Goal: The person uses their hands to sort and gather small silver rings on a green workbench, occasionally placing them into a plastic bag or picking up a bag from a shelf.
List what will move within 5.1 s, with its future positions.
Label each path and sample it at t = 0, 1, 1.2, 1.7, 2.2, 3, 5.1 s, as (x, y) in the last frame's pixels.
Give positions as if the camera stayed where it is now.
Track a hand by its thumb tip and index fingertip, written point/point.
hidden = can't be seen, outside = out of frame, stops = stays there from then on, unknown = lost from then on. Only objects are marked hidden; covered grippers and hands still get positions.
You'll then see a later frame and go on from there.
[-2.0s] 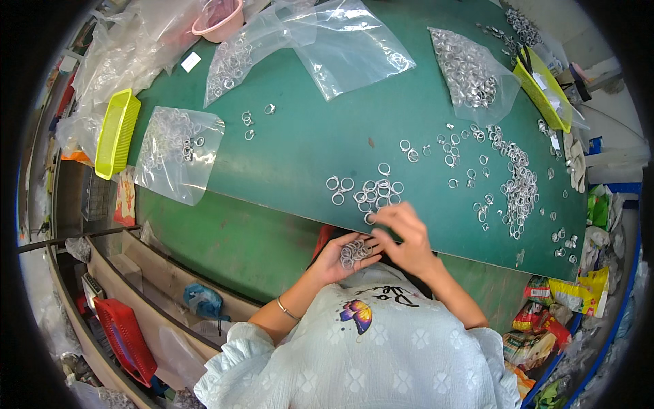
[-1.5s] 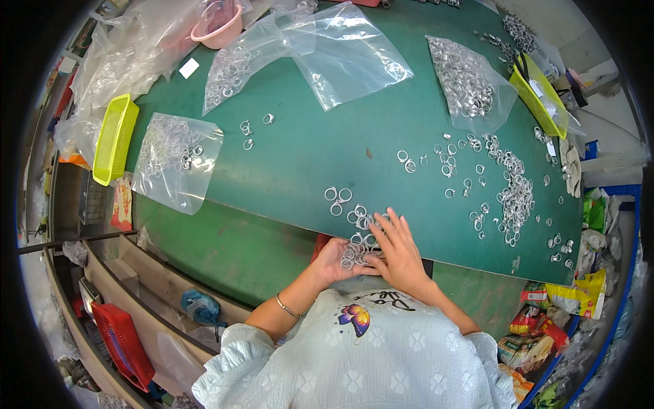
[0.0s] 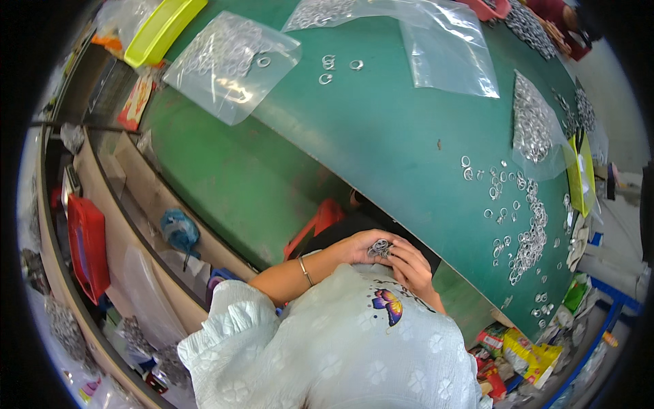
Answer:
handful of silver rings: (379, 248) (358, 242) (356, 239) (270, 94) (246, 69) hidden hidden
left hand: (396, 238)/(404, 246) (366, 222)/(380, 229) (360, 218)/(374, 223) (252, 82)/(256, 77) (242, 61)/(238, 57) (477, 230)/(494, 212) (470, 188)/(483, 181)
right hand: (394, 264)/(391, 256) (379, 243)/(379, 226) (382, 239)/(383, 218) (411, 231)/(408, 225) (454, 244)/(460, 236) (500, 238)/(523, 227) (492, 166)/(506, 154)

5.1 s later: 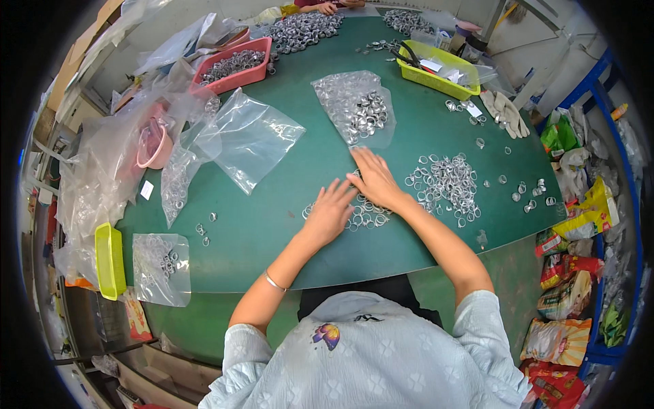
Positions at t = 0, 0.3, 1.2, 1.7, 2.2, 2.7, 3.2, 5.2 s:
small cluster of silver rings: (315, 211) (312, 212) (302, 215) (278, 223) (278, 223) (278, 223) (278, 223) (263, 244)
left hand: (350, 208)/(355, 192) (328, 220)/(331, 202) (316, 236)/(317, 216) (308, 245)/(313, 225) (319, 256)/(328, 232) (321, 249)/(318, 237) (314, 250)/(314, 232) (268, 255)/(266, 245)
right hand: (348, 176)/(352, 154) (340, 192)/(342, 168) (338, 176)/(343, 158) (339, 239)/(337, 214) (352, 250)/(344, 232) (336, 247)/(333, 237) (349, 221)/(349, 214) (320, 212)/(318, 212)

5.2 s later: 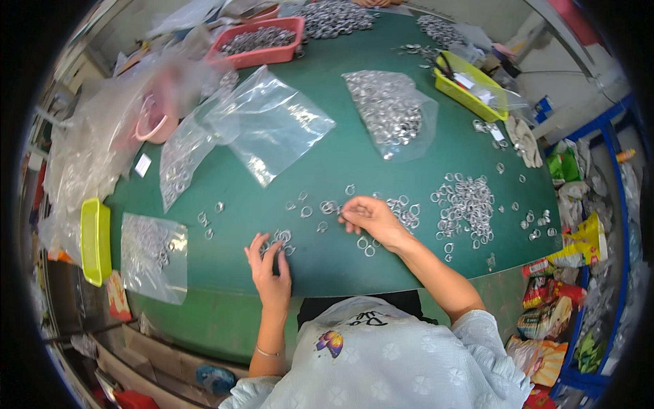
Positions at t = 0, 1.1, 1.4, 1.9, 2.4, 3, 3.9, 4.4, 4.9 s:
small cluster of silver rings: (278, 243) (268, 249) (263, 252) (279, 245) (277, 245) (280, 247) (271, 249) stops
left hand: (280, 255)/(280, 244) (293, 258)/(291, 246) (299, 247)/(294, 232) (281, 256)/(276, 243) (279, 254)/(272, 241) (291, 237)/(289, 232) (280, 264)/(262, 248) (273, 264)/(263, 249) (327, 254)/(317, 233)
right hand: (345, 216)/(341, 215) (362, 210)/(356, 203) (317, 224)/(308, 198) (315, 256)/(308, 229) (315, 275)/(305, 255) (328, 263)/(322, 250) (322, 235)/(319, 224) (323, 264)/(318, 248) (333, 227)/(332, 218)

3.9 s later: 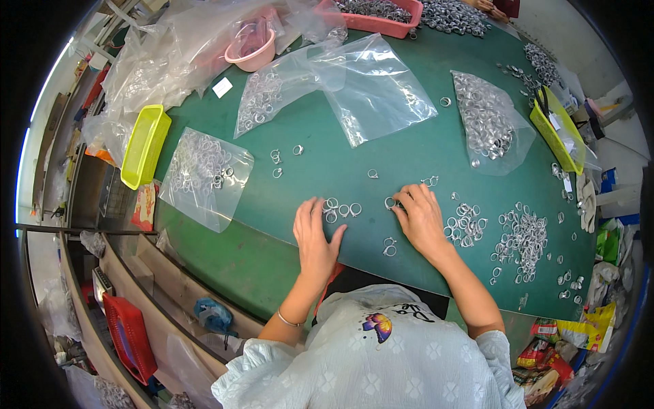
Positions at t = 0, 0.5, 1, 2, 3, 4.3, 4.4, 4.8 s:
chunky silver ring: (446, 102) (446, 102) (446, 102) (445, 99) (417, 236) (113, 314) (84, 344) hidden
small cluster of silver rings: (338, 210) (338, 210) (338, 210) (323, 195) (327, 203) stops
left hand: (339, 227)/(330, 204) (331, 224)/(328, 206) (391, 233)/(391, 209) (340, 211)/(345, 203) (398, 247)/(398, 214) (120, 309)/(111, 308) (85, 336)/(82, 336) unknown
right hand: (392, 213)/(394, 202) (381, 241)/(383, 224) (406, 209)/(408, 201) (448, 114)/(446, 107) (410, 240)/(401, 244) (405, 258)/(402, 249) (405, 260)/(402, 251) (389, 245)/(385, 237)

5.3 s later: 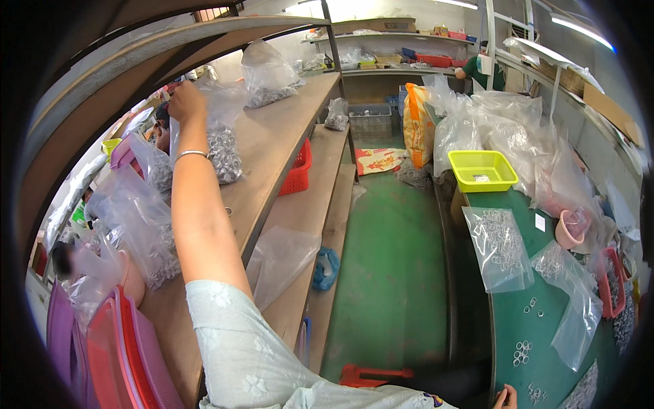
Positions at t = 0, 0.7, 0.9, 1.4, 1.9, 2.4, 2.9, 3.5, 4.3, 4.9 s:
silver ring: hidden hidden hidden hidden hidden hidden hidden (524, 382) (523, 385) outside
left hand: (192, 89)/(189, 90) (381, 103)/(370, 87) (524, 285)/(536, 277) (507, 381)/(520, 378) (511, 399)/(524, 401) (507, 400)/(520, 401) (515, 383)/(526, 377) (510, 372)/(520, 367) (518, 389)/(529, 382) (509, 385)/(520, 379)
right hand: (506, 391)/(506, 386) (503, 404)/(503, 401) outside (508, 400)/(527, 391) outside outside/(528, 407) (517, 390)/(528, 383) (520, 383)/(524, 381) (528, 390)/(521, 387) outside

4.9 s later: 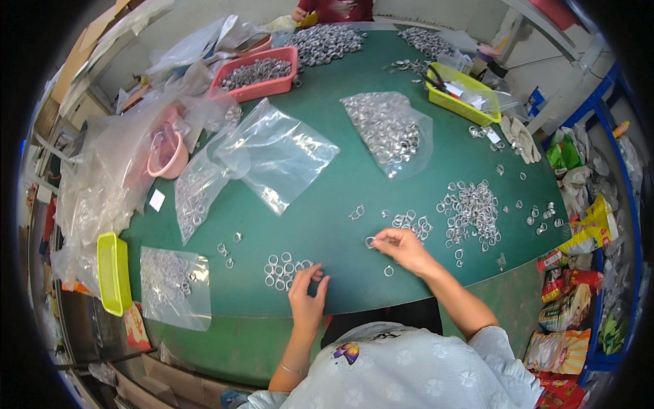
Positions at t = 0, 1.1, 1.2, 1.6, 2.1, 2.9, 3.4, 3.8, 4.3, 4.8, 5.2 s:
left hand: (327, 279)/(320, 266) (381, 276)/(384, 264) (377, 266)/(378, 251) (391, 270)/(402, 254) (379, 260)/(384, 249) (343, 275)/(345, 265) (359, 285)/(360, 268) (329, 278)/(334, 264) (370, 265)/(366, 249) (352, 253)/(349, 235) (369, 275)/(370, 258)
right hand: (374, 241)/(371, 243) (410, 272)/(409, 241) (414, 275)/(414, 247) (431, 250)/(434, 239) (434, 244)/(435, 239) (410, 270)/(415, 257) (386, 268)/(385, 251) (405, 253)/(407, 244) (398, 253)/(401, 244) (381, 258)/(381, 251) (379, 276)/(380, 269)

